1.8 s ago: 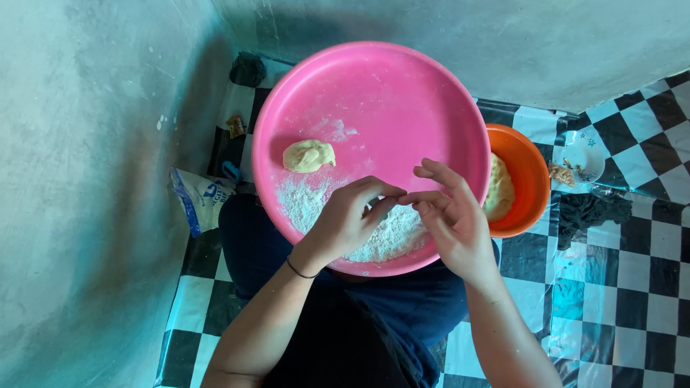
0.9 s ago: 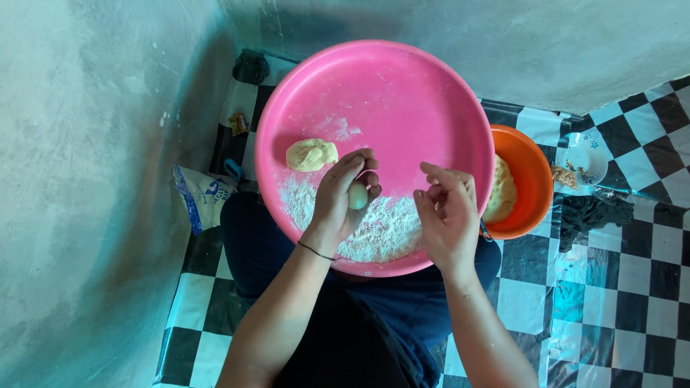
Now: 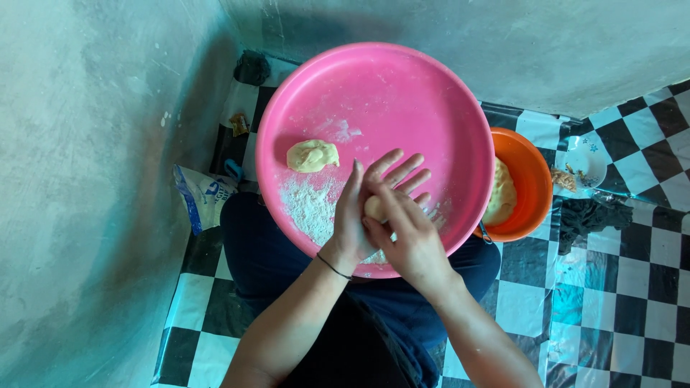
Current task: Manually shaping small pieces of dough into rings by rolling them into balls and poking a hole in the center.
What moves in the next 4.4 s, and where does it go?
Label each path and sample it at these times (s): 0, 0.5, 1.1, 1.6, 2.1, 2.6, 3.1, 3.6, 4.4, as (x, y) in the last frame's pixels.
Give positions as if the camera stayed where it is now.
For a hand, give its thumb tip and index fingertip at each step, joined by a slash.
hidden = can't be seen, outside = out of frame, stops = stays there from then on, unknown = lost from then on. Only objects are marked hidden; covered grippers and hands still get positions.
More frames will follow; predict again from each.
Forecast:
small round dough piece: (376, 208) (373, 212) (374, 202) (330, 181) (321, 176) (349, 181) (352, 219) (374, 207) (357, 194)
left hand: (355, 159)/(397, 147) (359, 159)/(400, 152) (354, 158)/(396, 149) (300, 145)/(329, 132) (291, 149)/(315, 135) (313, 154)/(348, 141) (315, 153)/(360, 127) (332, 156)/(379, 137) (339, 157)/(377, 145)
right hand: (361, 216)/(373, 182) (376, 224)/(363, 185) (370, 214)/(371, 176) (371, 229)/(367, 198) (377, 239)/(377, 218) (374, 237)/(367, 218) (356, 246)/(352, 221) (367, 216)/(372, 186) (365, 215)/(359, 184)

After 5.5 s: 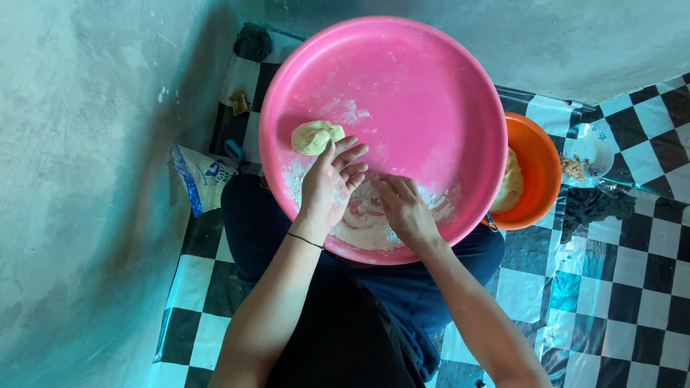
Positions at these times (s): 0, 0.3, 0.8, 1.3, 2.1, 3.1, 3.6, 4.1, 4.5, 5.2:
left hand: (329, 141)/(351, 137) (351, 155)/(380, 152) (356, 148)/(400, 135) (343, 148)/(394, 133) (393, 170)/(422, 168) (365, 162)/(397, 157) (380, 178)/(433, 189) (345, 154)/(391, 144) (360, 159)/(396, 155) (348, 149)/(397, 135)
right hand: (380, 195)/(372, 180) (389, 193)/(384, 169) (380, 196)/(389, 160) (354, 224)/(351, 199) (384, 187)/(384, 155) (339, 221)/(337, 189) (366, 200)/(362, 171) (362, 211)/(369, 177) (390, 200)/(397, 157) (344, 236)/(353, 192)

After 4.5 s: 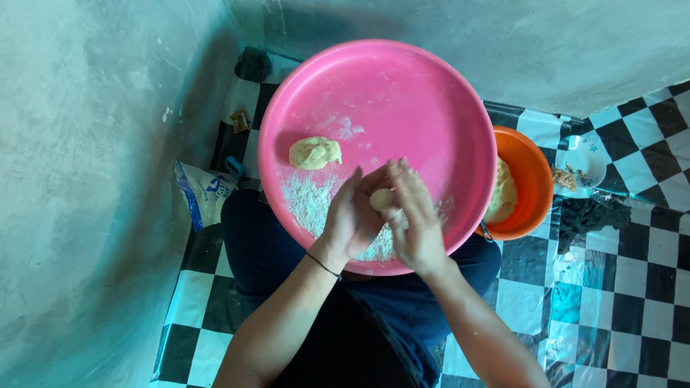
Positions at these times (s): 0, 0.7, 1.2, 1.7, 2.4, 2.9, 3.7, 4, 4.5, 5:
small round dough piece: (382, 200) (371, 207) (362, 212) (377, 211) (378, 212) (378, 205) (377, 206) (378, 207) (377, 208) (372, 205)
left hand: (355, 170)/(390, 165) (342, 159)/(389, 146) (345, 160)/(393, 145) (360, 163)/(405, 156) (365, 162)/(410, 155) (364, 164)/(399, 159) (368, 163)/(411, 157) (367, 163)/(409, 158) (368, 164)/(405, 161) (347, 162)/(394, 151)
right hand: (383, 207)/(389, 167) (341, 244)/(347, 200) (350, 240)/(358, 200) (376, 224)/(372, 186) (379, 223)/(380, 182) (376, 219)/(390, 172) (374, 218)/(384, 174) (375, 217)/(386, 175) (373, 223)/(379, 175) (370, 228)/(387, 184)

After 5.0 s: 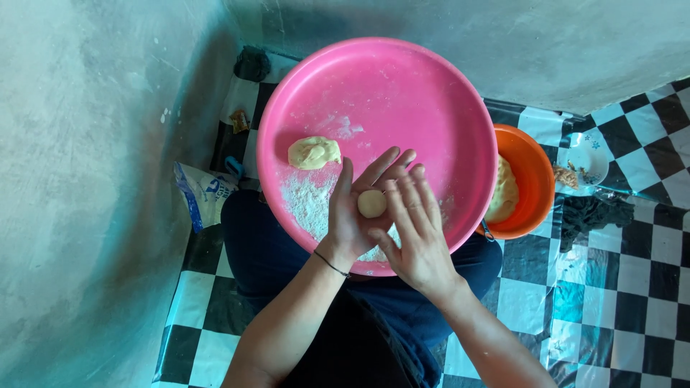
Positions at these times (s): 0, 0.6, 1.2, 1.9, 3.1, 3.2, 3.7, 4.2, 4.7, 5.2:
small round dough piece: (372, 204) (372, 208) (371, 209) (378, 209) (386, 209) (379, 210) stops
left hand: (346, 160)/(395, 149) (355, 161)/(403, 152) (353, 161)/(401, 153) (357, 161)/(400, 147) (371, 163)/(413, 160) (365, 160)/(412, 156) (362, 165)/(404, 158) (364, 161)/(413, 153) (367, 164)/(406, 156) (359, 158)/(409, 150)
right hand: (370, 227)/(387, 183) (370, 233)/(374, 192) (370, 235)/(377, 193) (378, 234)/(398, 196) (378, 220)/(385, 177) (376, 220)/(375, 182) (376, 224)/(383, 182) (377, 221)/(375, 185) (381, 223)/(383, 178) (377, 219)/(376, 185)

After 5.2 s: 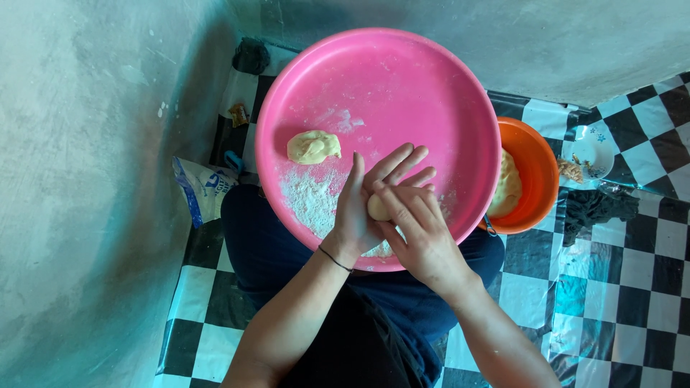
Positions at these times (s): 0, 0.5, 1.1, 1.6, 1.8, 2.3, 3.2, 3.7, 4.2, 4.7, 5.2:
left hand: (358, 153)/(409, 144) (361, 158)/(397, 143) (354, 154)/(397, 139) (341, 154)/(389, 136) (342, 155)/(391, 137) (356, 154)/(404, 138) (348, 153)/(390, 140) (352, 155)/(395, 143) (360, 156)/(401, 147) stops
right hand: (377, 216)/(375, 182) (379, 222)/(387, 174) (374, 223)/(379, 184) (363, 240)/(364, 199) (365, 234)/(369, 195) (369, 219)/(379, 183) (373, 224)/(380, 185) (372, 230)/(377, 189) (376, 234)/(377, 199) (379, 229)/(379, 204) (388, 224)/(378, 205)

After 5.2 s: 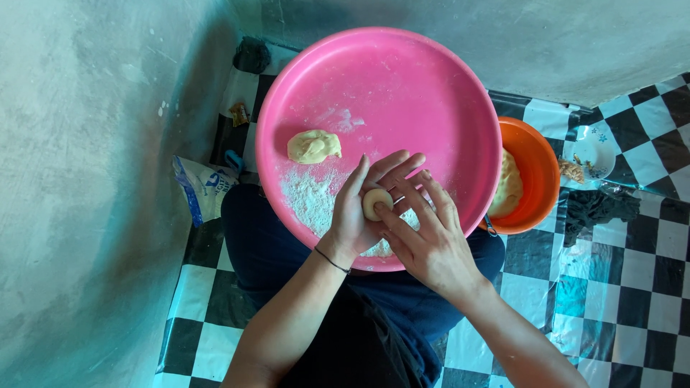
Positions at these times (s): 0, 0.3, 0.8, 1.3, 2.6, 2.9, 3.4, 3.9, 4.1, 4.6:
small round dough piece: (377, 204) (376, 204) (378, 210) (385, 214) (390, 206) (397, 199) stops
left hand: (365, 158)/(404, 151) (360, 154)/(401, 147) (369, 163)/(413, 152) (375, 158)/(415, 155) (384, 164)/(410, 164) (401, 208)/(400, 185) (397, 209)/(396, 195) (399, 210)/(394, 195) (399, 208)/(394, 195) (390, 190)/(394, 197)
right hand: (388, 225)/(379, 206) (408, 216)/(418, 214) (401, 203)/(395, 188) (379, 216)/(386, 201) (386, 213)/(393, 201) (406, 206)/(409, 190) (406, 205)/(403, 189) (408, 202)/(403, 187) (409, 198)/(404, 184) (401, 200)/(403, 180)

